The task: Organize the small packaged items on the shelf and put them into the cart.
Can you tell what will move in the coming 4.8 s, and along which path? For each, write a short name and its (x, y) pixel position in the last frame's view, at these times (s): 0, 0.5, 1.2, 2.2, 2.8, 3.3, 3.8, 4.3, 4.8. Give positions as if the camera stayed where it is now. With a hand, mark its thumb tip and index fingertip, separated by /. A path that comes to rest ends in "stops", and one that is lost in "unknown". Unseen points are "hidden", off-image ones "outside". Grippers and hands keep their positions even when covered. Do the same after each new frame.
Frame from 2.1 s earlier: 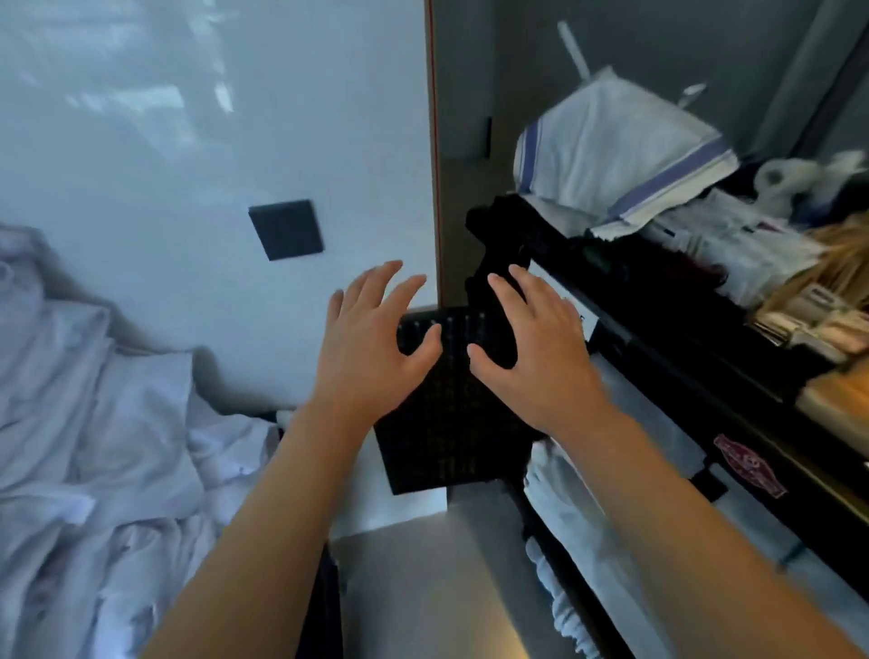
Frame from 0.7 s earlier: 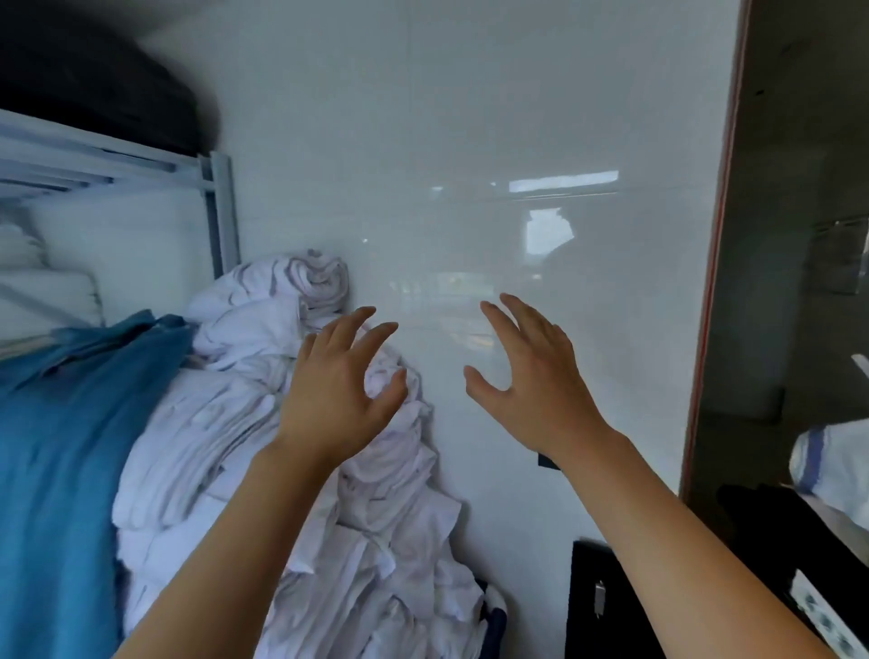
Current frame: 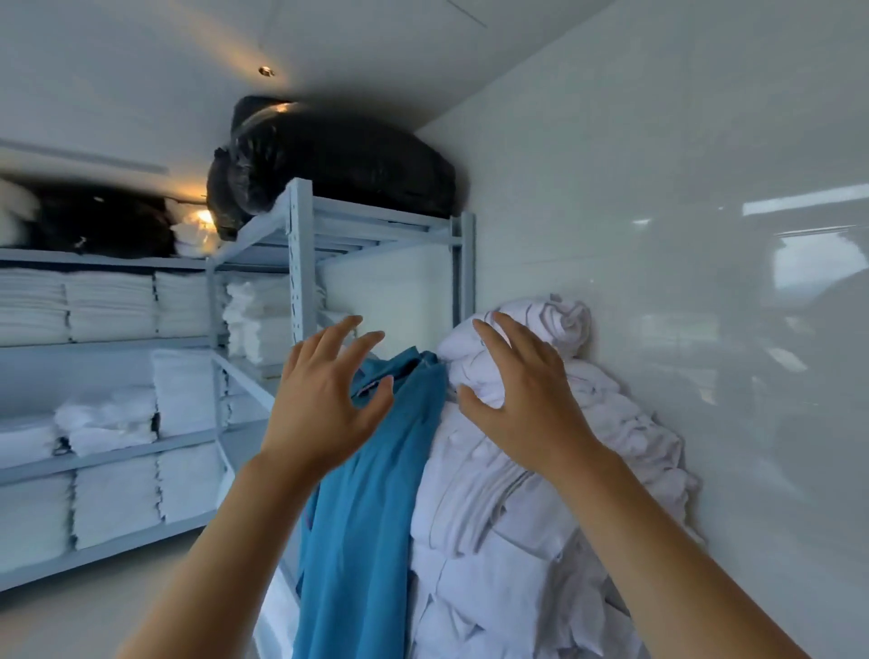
left hand: (386, 379)/(379, 336) (125, 391)/(118, 356) (46, 400)/(33, 376) (115, 371)/(110, 357) (148, 355)/(152, 347) (194, 353)/(198, 344) (244, 336)/(250, 330) (277, 329)/(285, 324) (297, 340)/(305, 336)
right hand: (463, 382)/(479, 323) (232, 375)/(256, 326) (153, 386)/(171, 352) (168, 366)/(179, 349) (185, 356)/(196, 343) (219, 352)/(231, 341) (261, 336)/(269, 325) (285, 335)/(295, 325) (301, 341)/(313, 334)

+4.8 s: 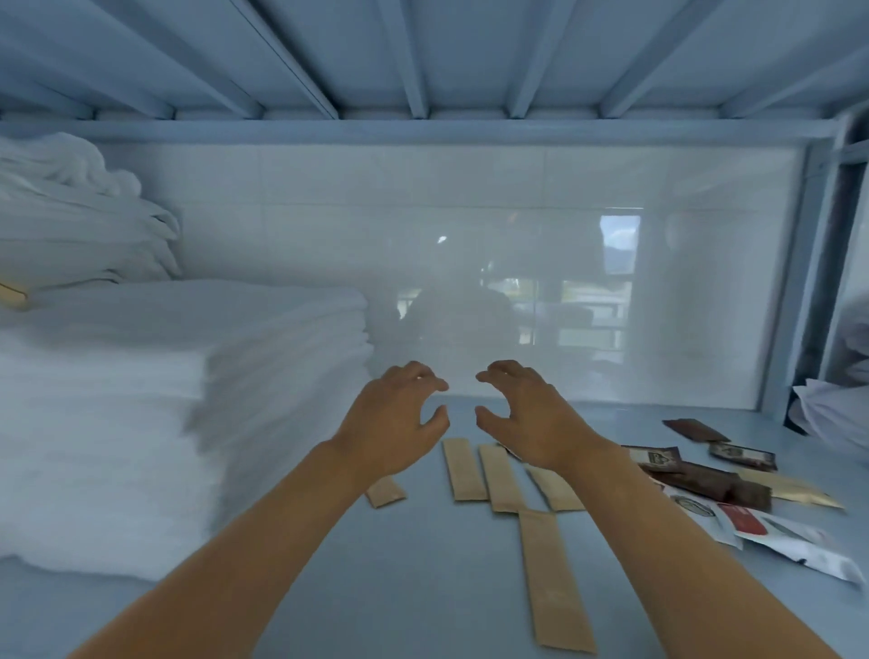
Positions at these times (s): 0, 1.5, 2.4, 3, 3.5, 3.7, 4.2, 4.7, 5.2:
stack of narrow kraft paper packets: (482, 474) (461, 482) (450, 482) (452, 477) (460, 479) (461, 480) (462, 479) (483, 474) (478, 487)
long kraft paper packet with white print: (554, 579) (554, 579) (554, 579) (554, 579) (554, 579) (548, 582) (497, 551) (478, 508) hidden
left hand: (443, 404)/(445, 384) (431, 513)/(457, 482) (445, 504)/(450, 460) (444, 489)/(430, 462) (440, 493)/(424, 488) (444, 495)/(433, 487) (438, 486)/(442, 483) (468, 469)/(463, 487) (470, 497)/(460, 487)
right hand: (476, 407)/(478, 372) (495, 491)/(475, 449) (468, 496)/(462, 451) (478, 478)/(460, 465) (546, 507)/(503, 474) (546, 558)/(487, 523) (516, 524)/(520, 511) (526, 525)/(528, 491) (513, 495)/(524, 497)

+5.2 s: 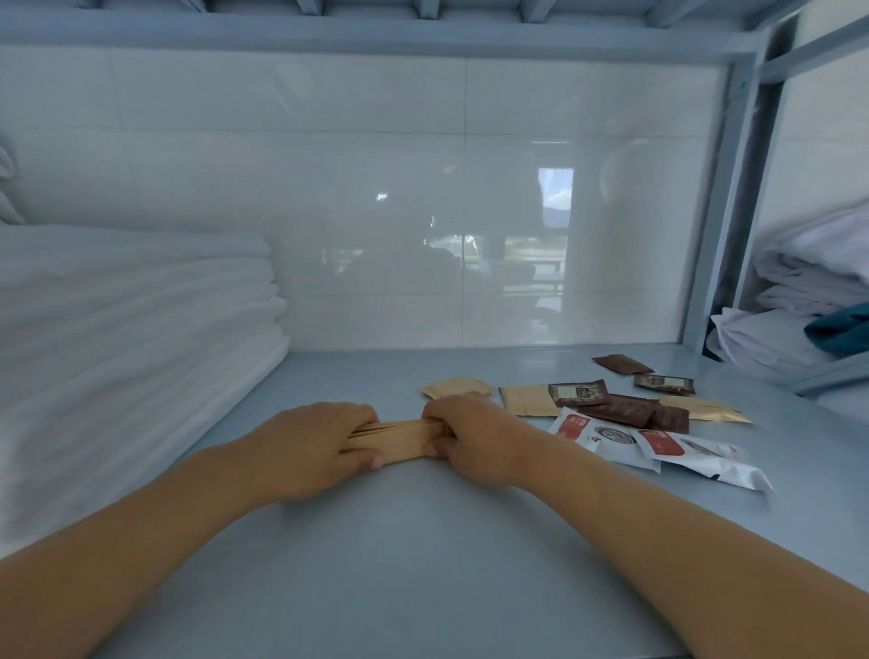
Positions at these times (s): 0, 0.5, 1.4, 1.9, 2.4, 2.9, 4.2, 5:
stack of narrow kraft paper packets: (394, 440) (393, 436) (546, 406) (548, 394) (455, 390) (384, 392) (427, 423) (433, 429)
long kraft paper packet: (703, 410) (703, 410) hidden hidden (656, 357) (464, 375) hidden hidden
wide kraft paper packet: hidden hidden (495, 429) (495, 429) (495, 429) (495, 429) (436, 445) hidden
left hand: (382, 452)/(371, 442) (373, 451)/(355, 442) (530, 413)/(520, 406) (528, 416)/(526, 391) (451, 402)/(450, 393) (377, 405)/(371, 401) (448, 473)/(420, 436) (438, 450)/(440, 412)
right hand: (432, 445)/(442, 445) (435, 441)/(438, 437) (608, 402)/(597, 371) (700, 412)/(694, 421) (679, 365)/(681, 368) (490, 373)/(492, 382) (461, 460)/(449, 406) (496, 424)/(485, 388)

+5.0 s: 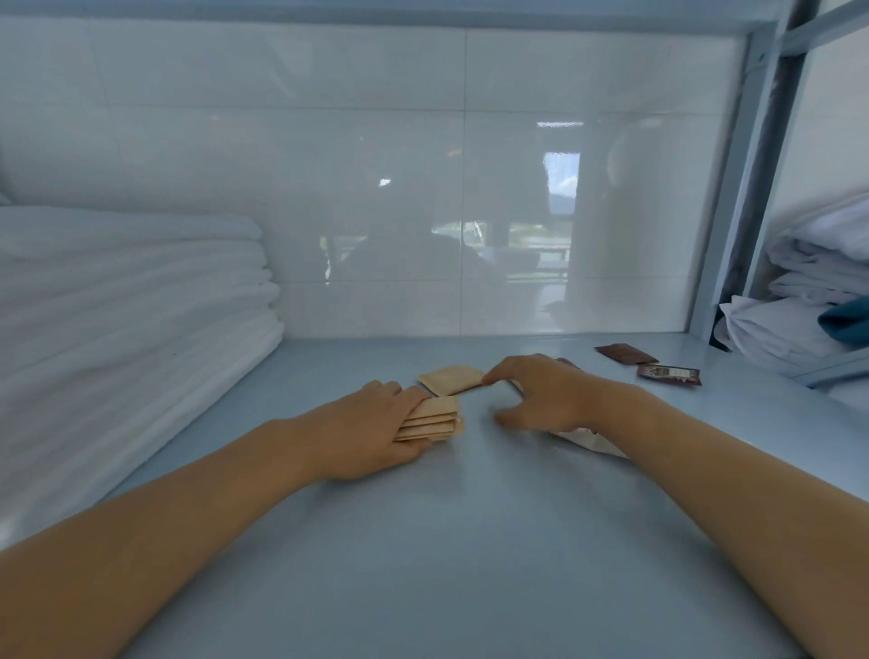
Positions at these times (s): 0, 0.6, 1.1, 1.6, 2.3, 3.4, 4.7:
stack of narrow kraft paper packets: (426, 420) (412, 394) (401, 398) (376, 386) (401, 407) (515, 413) (521, 414)
wide kraft paper packet: (521, 394) (521, 394) (515, 413) (454, 373) (422, 422) hidden hidden
wide kraft paper packet: (452, 379) (452, 379) (452, 379) (452, 379) (439, 434) hidden hidden
bunch of dark brown sachets: (668, 390) (668, 390) (668, 390) (668, 390) (668, 390) (642, 411) (604, 379)
left hand: (430, 442)/(434, 402) (407, 421)/(410, 389) (393, 426)/(403, 395) (368, 411)/(371, 382) (411, 450)/(414, 396) (508, 450)/(503, 413) (517, 445)/(512, 403)
right hand: (492, 415)/(482, 378) (504, 372)/(506, 361) (480, 423)/(494, 381) (485, 353)/(471, 348) (439, 424)/(433, 378) (578, 426)/(572, 393) (545, 369)/(575, 366)

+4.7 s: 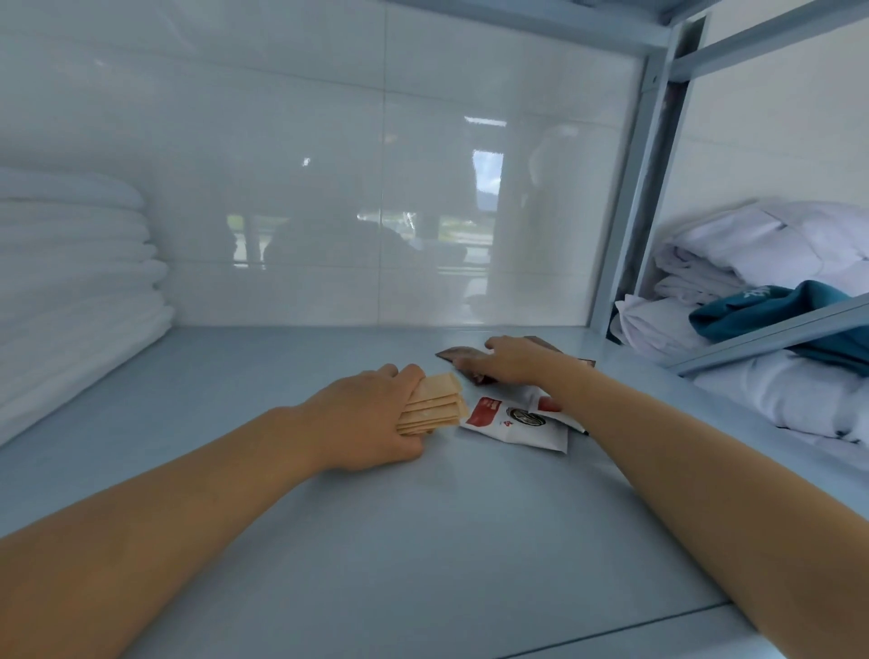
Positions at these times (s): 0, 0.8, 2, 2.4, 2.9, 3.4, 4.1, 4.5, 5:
stack of narrow kraft paper packets: (428, 405) (428, 405) (428, 404) (463, 374) (456, 389) (457, 389) (460, 389) (456, 387) (415, 373)
bunch of dark brown sachets: (505, 370) (569, 370) (559, 374) (584, 347) (553, 362) (540, 370) (532, 344) (506, 341) (434, 347)
dark brown sachet: (460, 357) (460, 357) (460, 357) (460, 357) (460, 357) (460, 357) (460, 357) (460, 357) (440, 355)
left hand: (423, 436)/(420, 394) (424, 435)/(423, 393) (427, 439)/(423, 395) (465, 400)/(458, 364) (454, 417)/(453, 376) (455, 416)/(453, 374) (460, 418)/(452, 377) (460, 414)/(452, 375) (413, 403)/(403, 372)
right hand: (457, 359)/(488, 357) (550, 364)/(564, 352) (573, 393)/(571, 375) (590, 348)/(577, 342) (576, 374)/(534, 343) (568, 385)/(522, 366) (506, 338)/(530, 323) (518, 348)/(516, 346) (426, 360)/(437, 344)

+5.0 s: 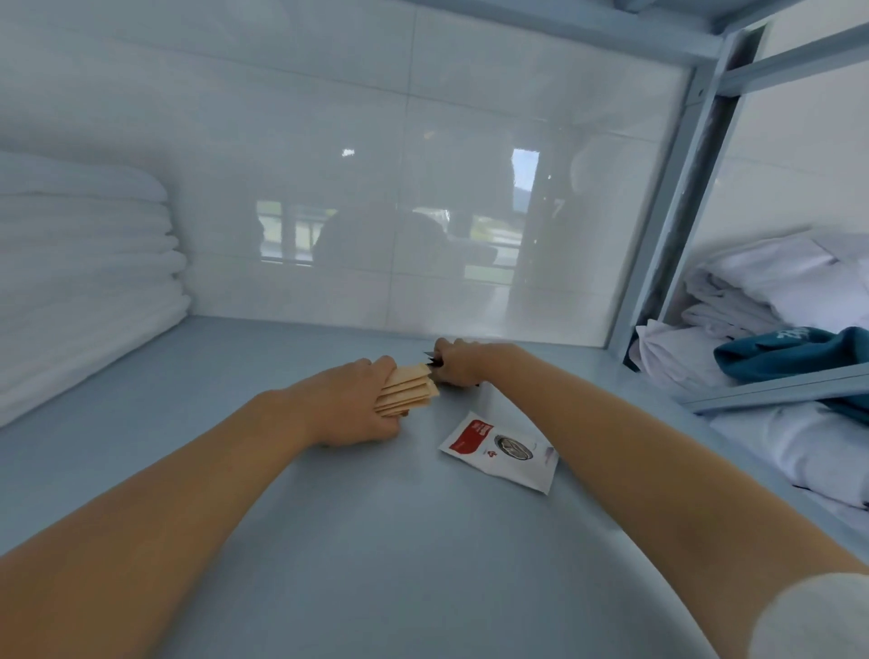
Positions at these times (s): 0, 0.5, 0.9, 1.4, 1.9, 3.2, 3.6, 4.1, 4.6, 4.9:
stack of narrow kraft paper packets: (405, 390) (448, 400) (535, 420) (540, 438) (557, 458) hidden hidden outside outside outside
bunch of dark brown sachets: (434, 360) (481, 358) (599, 412) (587, 452) (619, 481) hidden hidden hidden outside outside
white and red sachet: (501, 452) (501, 452) (509, 462) (547, 476) (547, 488) hidden hidden hidden hidden hidden
white and red sachet: (614, 476) (614, 476) (614, 476) (629, 501) (645, 529) hidden hidden hidden outside outside
left hand: (398, 422)/(393, 388) (442, 435)/(440, 398) (526, 456)/(527, 421) (549, 499)/(541, 436) (535, 503)/(535, 446) unknown
right hand: (426, 373)/(441, 356) (503, 372)/(483, 361) (592, 438)/(599, 411) (562, 461)/(589, 447) (636, 512)/(624, 490) unknown

